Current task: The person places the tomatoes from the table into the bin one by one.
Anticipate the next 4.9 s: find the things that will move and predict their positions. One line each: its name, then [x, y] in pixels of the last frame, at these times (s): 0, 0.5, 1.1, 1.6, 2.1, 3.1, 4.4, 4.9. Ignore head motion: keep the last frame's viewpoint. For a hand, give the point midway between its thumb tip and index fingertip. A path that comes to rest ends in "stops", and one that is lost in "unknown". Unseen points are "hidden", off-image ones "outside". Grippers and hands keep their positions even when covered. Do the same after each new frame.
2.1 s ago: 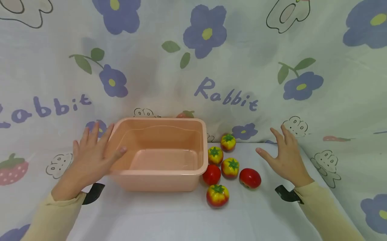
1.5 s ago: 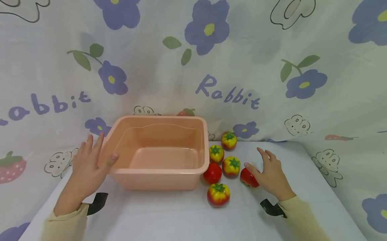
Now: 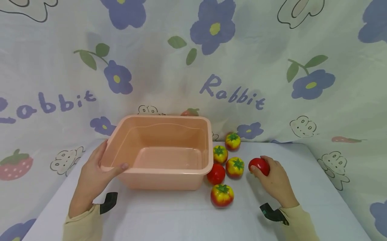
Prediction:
red and yellow tomato: [259, 167] [257, 157] [242, 143] [220, 142] [203, 146] [179, 149] stops
red and yellow tomato: [235, 167] [235, 167] [235, 167] [235, 167] [235, 167] [235, 167] [235, 165] [238, 159]
right hand: [251, 164] [250, 153] [235, 139] [211, 139] [192, 144] unknown

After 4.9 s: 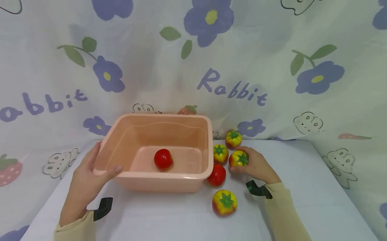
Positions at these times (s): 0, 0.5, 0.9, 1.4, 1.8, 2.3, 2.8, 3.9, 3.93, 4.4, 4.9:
red and yellow tomato: [239, 160] [240, 155] [242, 151] [238, 146] [234, 142] [224, 138] [206, 138] [190, 169] stops
right hand: [227, 159] [230, 154] [232, 149] [230, 144] [225, 140] [214, 136] [197, 136] [181, 141] [182, 141] [203, 135] [221, 132]

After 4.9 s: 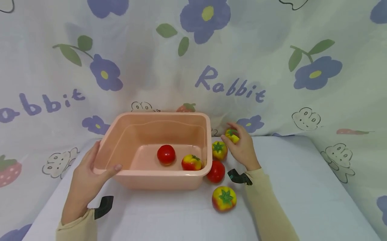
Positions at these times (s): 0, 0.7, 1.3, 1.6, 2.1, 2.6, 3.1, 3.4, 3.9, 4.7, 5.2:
red and yellow tomato: [232, 137] [232, 135] [233, 135] [234, 136] [233, 133] [233, 130] [232, 126] [228, 126] [213, 132] [196, 143] [193, 153]
right hand: [219, 129] [227, 131] [227, 136] [228, 137] [228, 134] [227, 131] [226, 127] [222, 127] [206, 135] [188, 147] [188, 146]

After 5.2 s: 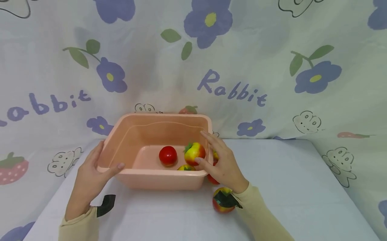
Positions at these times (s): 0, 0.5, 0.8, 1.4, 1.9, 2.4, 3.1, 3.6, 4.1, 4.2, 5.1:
red and yellow tomato: [195, 154] [188, 150] stops
red and yellow tomato: [215, 156] [215, 156] [215, 156] [215, 156] [215, 156] [219, 153] [220, 153] [220, 147] [222, 141] [222, 140] [223, 136]
right hand: [190, 146] [200, 140] [209, 135] [213, 137] [215, 141] [214, 146] [213, 149] [214, 144] [216, 138] [217, 137] [219, 133]

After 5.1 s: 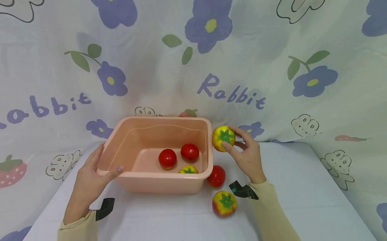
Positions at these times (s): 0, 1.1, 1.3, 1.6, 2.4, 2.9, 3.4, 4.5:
red and yellow tomato: [223, 139] [205, 147] [202, 148] [199, 150] [191, 169] stops
right hand: [219, 136] [200, 145] [197, 148] [192, 151] [199, 148] [208, 152] [214, 172] [223, 196]

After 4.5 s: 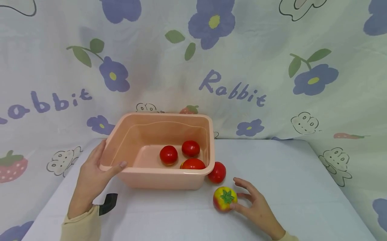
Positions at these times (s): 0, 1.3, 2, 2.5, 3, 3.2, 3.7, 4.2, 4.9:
red and yellow tomato: [225, 199] [228, 190] [231, 173] [233, 158] [226, 143] [221, 140] [212, 134] [202, 130] [195, 148]
right hand: [224, 192] [222, 189] [225, 175] [229, 157] [222, 143] [217, 139] [206, 134] [195, 129] [192, 132]

